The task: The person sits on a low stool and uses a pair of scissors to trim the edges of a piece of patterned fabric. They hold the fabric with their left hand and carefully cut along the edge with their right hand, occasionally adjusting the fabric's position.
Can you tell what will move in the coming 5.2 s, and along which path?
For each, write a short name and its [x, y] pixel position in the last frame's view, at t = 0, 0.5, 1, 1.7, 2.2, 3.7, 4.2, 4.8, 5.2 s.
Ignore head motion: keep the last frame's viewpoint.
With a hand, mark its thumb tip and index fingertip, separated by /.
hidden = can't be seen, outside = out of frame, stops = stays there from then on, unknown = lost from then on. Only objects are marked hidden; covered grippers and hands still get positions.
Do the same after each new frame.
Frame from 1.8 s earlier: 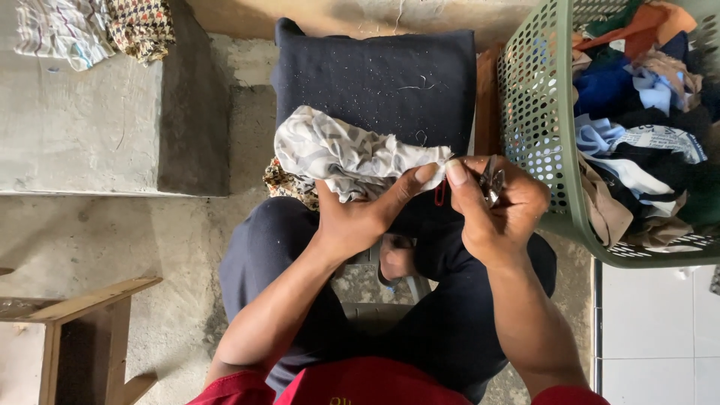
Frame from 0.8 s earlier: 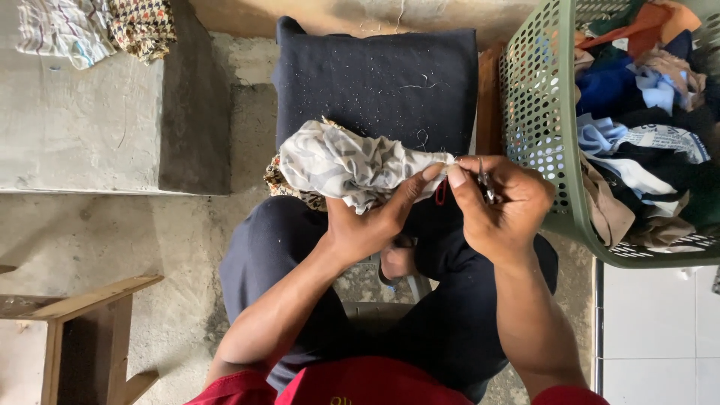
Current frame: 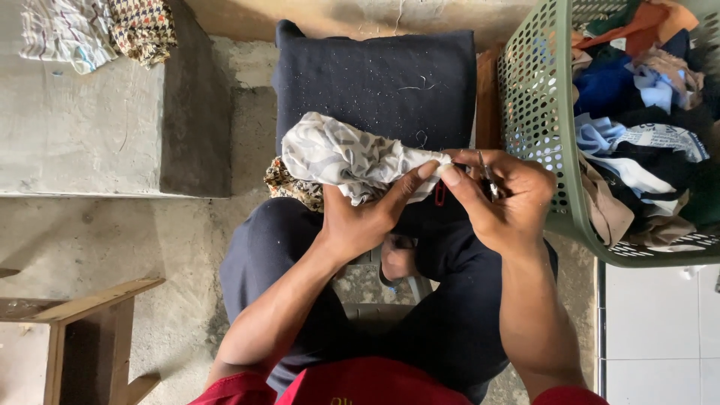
white and grey patterned fabric: [354, 159] [353, 157] [360, 158] [354, 153] [351, 149] [350, 146] [347, 151] [343, 148] [339, 149]
small metal thread scissors: [489, 180] [487, 179] [493, 170] [490, 172] [497, 161] [526, 150] [483, 158] [457, 176] [438, 168]
left hand: [397, 177]/[419, 162] [412, 177]/[403, 160] [447, 175]/[417, 169] [439, 170]/[409, 171] [430, 165]/[400, 155] [424, 160]/[400, 155] [435, 165]/[410, 157] [430, 164]/[406, 157] [426, 167]/[402, 160]
right hand: [447, 174]/[455, 159] [455, 160]/[460, 161] [466, 151]/[470, 160] [447, 165]/[453, 164] [464, 150]/[468, 154] [490, 132]/[480, 135] [436, 159]/[436, 156] [479, 162]/[431, 153] [447, 168]/[426, 203]

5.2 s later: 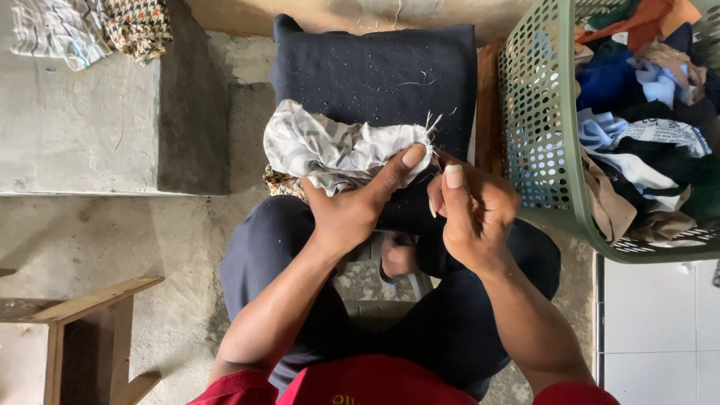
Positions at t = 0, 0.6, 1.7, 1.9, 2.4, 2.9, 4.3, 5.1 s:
white and grey patterned fabric: [341, 147] [345, 155] [351, 156] [350, 156] [351, 153] [355, 154] [360, 158] [353, 153]
small metal thread scissors: [442, 166] [445, 166] [448, 163] [449, 164] [448, 164] [451, 167] [456, 170] [490, 179]
right hand: [452, 167]/[429, 202] [456, 165]/[436, 207] [462, 163]/[441, 205] [465, 163]/[442, 206] [463, 165]/[447, 214] [466, 166]/[445, 209] [469, 165]/[448, 207] [445, 165]/[457, 154]

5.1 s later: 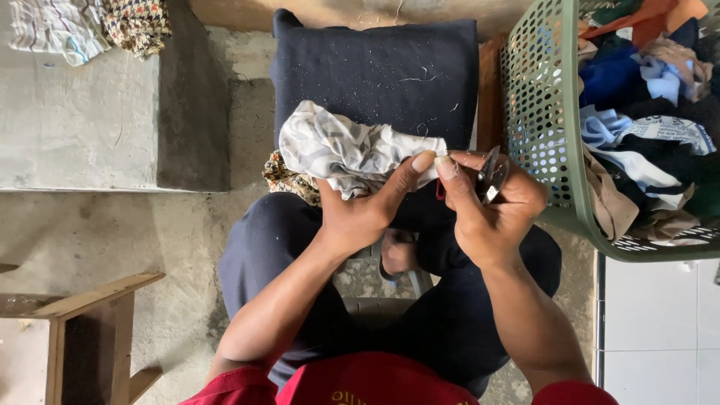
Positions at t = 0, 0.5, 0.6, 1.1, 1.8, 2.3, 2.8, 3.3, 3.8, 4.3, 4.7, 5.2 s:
white and grey patterned fabric: [352, 150] [349, 144] [349, 144] [346, 141] [343, 146] [336, 142] [346, 144] [343, 142] [342, 142] [343, 142] [344, 142] [355, 147]
small metal thread scissors: [491, 177] [540, 127] [526, 131] [475, 163] [468, 165] [475, 154] [468, 163] [480, 165] [486, 174] [499, 162] [480, 152] [486, 190]
left hand: [439, 170]/[415, 152] [330, 156]/[410, 151] [354, 160]/[407, 147] [420, 159]/[405, 139] [333, 152]/[401, 141] [340, 154]/[400, 142] [420, 170]/[382, 133] [395, 172]/[397, 148] [409, 172]/[400, 141] [419, 169]/[394, 133] [430, 166]/[392, 128] [439, 174]/[407, 139]
right hand: [445, 162]/[456, 150] [500, 122]/[525, 98] [502, 137]/[501, 114] [419, 171]/[429, 165] [415, 183]/[427, 163] [429, 181]/[432, 152] [414, 198]/[421, 165] [421, 172]/[437, 159] [435, 169]/[448, 160] [451, 155]/[455, 152] [480, 161]/[457, 132] [433, 181]/[449, 170]

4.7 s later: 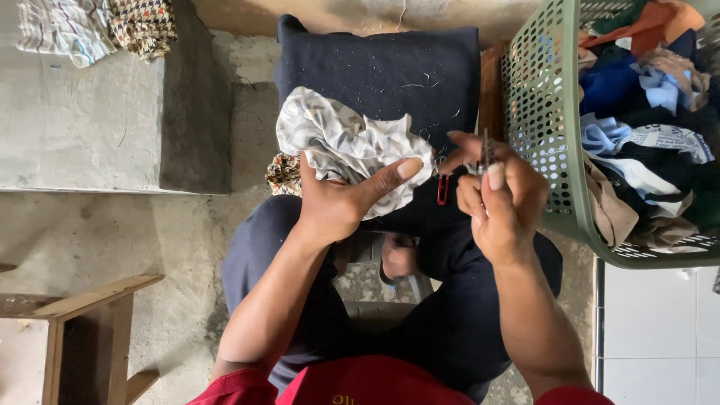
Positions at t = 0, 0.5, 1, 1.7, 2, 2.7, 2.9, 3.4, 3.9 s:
white and grey patterned fabric: [351, 146] [362, 152] [360, 150] [362, 151] [369, 154] [373, 159] [363, 154] [354, 150] [355, 150]
small metal thread scissors: [485, 158] [490, 195] [493, 189] [500, 181] [495, 184] [502, 176] [487, 180] [445, 183] [446, 179]
left hand: [436, 171]/[398, 132] [445, 179]/[414, 144] [442, 189]/[414, 152] [440, 201]/[417, 163] [446, 210]/[425, 170] [440, 210]/[419, 174] [439, 203]/[419, 168] [438, 198]/[417, 163] [440, 197]/[418, 162]
right hand: [485, 166]/[461, 137] [438, 186]/[454, 175] [455, 172]/[469, 194] [465, 163]/[465, 186] [461, 163]/[464, 186] [479, 158]/[468, 171] [501, 181]/[471, 158] [457, 185]/[432, 215] [458, 182]/[438, 220]

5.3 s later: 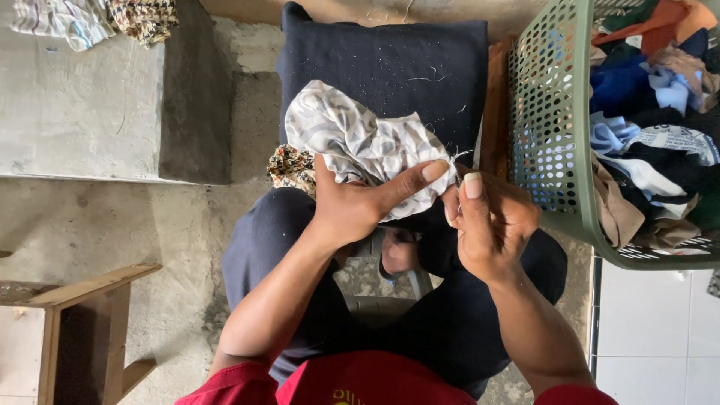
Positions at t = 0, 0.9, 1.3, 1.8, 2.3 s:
small metal thread scissors: [458, 178] [477, 170] [496, 176] [491, 189] [486, 190]
left hand: [448, 188]/[424, 150] [448, 184]/[423, 146] [457, 179]/[435, 146] [438, 174]/[426, 130] [425, 175]/[420, 136]
right hand: [470, 179]/[451, 214] [470, 180]/[454, 196] [446, 175]/[456, 170] [454, 173]/[458, 169] [455, 170]/[450, 172]

